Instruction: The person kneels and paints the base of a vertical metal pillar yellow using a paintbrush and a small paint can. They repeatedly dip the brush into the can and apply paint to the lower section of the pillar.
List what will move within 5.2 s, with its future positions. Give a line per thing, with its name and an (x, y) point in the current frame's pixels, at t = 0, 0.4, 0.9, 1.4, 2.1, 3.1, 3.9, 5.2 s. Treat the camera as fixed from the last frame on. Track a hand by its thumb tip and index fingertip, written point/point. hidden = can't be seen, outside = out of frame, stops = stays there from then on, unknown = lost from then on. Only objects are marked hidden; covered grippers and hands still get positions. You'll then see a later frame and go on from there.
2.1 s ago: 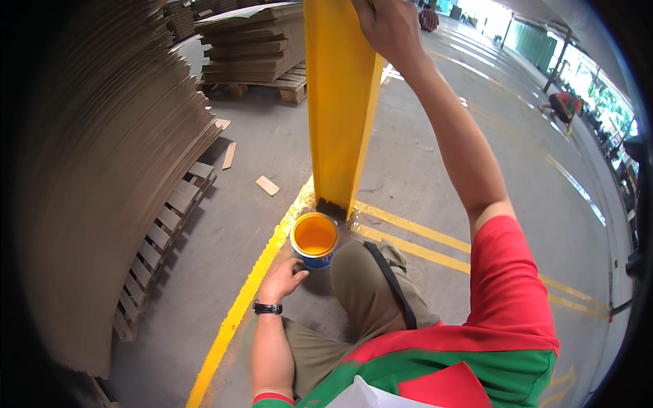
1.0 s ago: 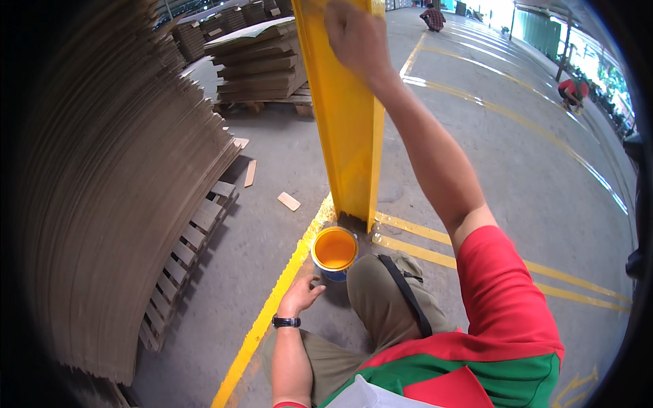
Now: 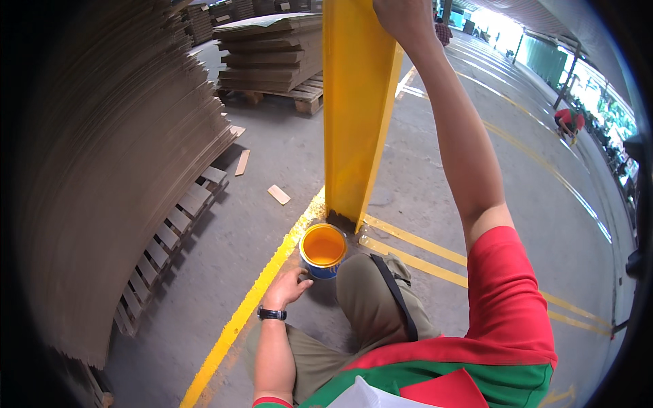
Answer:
wooden-handled paintbrush: (350, 31) (349, 34) (344, 67) (319, 56) outside hidden (354, 213) (318, 254)
left hand: (311, 282)/(303, 272) (311, 283)/(304, 273) (311, 283)/(305, 273) (312, 282)/(305, 273) (310, 282)/(304, 273) (295, 284)/(300, 279) (300, 274)/(290, 262) (304, 238)/(297, 242)
right hand: outside (367, 44)/(361, 34) (361, 69)/(355, 60) (345, 87)/(333, 70) outside (345, 102)/(343, 94) (368, 214)/(367, 208) (316, 251)/(316, 246)

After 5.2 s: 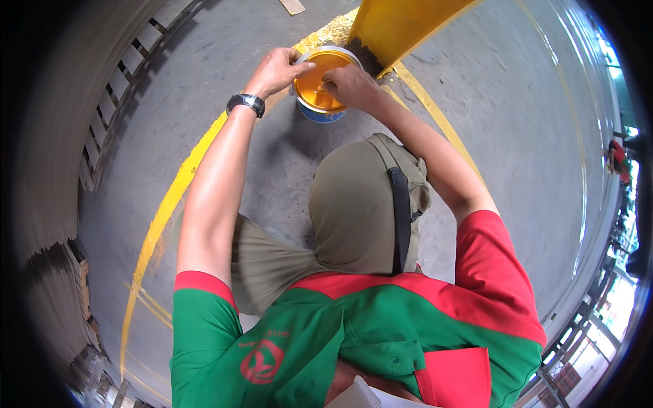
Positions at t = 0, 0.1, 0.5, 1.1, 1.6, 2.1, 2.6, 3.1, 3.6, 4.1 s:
blue can of yellow paint: (324, 86) (327, 86) (327, 90) (312, 92) (314, 93) (315, 93) (315, 90) (313, 92) (312, 93) (307, 94)
wooden-handled paintbrush: (324, 90) (325, 92) (341, 85) (337, 85) (339, 84) (326, 92) (328, 96) (333, 90) (355, 71) (397, 34)
left hand: (311, 63)/(299, 66) (315, 64)/(303, 67) (322, 64)/(318, 66) (310, 84)/(306, 84) (298, 92)/(290, 91) (300, 87)/(283, 87) (294, 84)/(278, 81) (293, 82)/(277, 86) (294, 81)/(280, 83) (294, 78)/(280, 80)
right hand: (323, 86)/(325, 79) (323, 89)/(324, 82) (361, 78)/(361, 73) (374, 76)/(365, 79) (372, 73)/(365, 78) (345, 81)/(344, 81) (343, 86)/(340, 86) (354, 82)/(352, 81) (385, 63)/(381, 66) (398, 28)/(403, 22)

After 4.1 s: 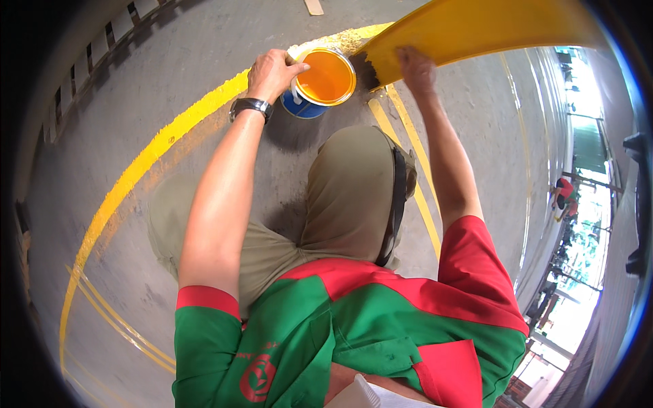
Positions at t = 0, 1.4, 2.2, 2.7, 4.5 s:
wooden-handled paintbrush: (400, 55) (381, 52) (381, 55) (372, 54) (379, 57)
right hand: (403, 50)/(408, 46) (378, 48)/(383, 46) (380, 48)/(383, 48) (373, 47)/(377, 51) (376, 52)/(381, 52)

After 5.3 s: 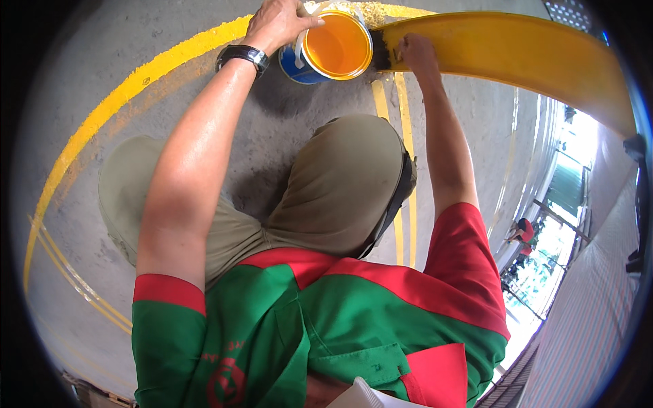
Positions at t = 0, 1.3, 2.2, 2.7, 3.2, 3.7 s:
wooden-handled paintbrush: (399, 49) (394, 55) (391, 68) (389, 44) (378, 29) (386, 47)
left hand: (319, 21)/(304, 21) (321, 22)/(298, 15) (317, 22)/(299, 19) (315, 24)/(293, 18) (314, 24)/(291, 19) (310, 22)/(289, 23)
right hand: (398, 37)/(404, 42) (397, 41)/(401, 46) (390, 74)/(395, 71) (393, 46)/(397, 43) (384, 26)/(386, 26) (389, 57)/(391, 54)

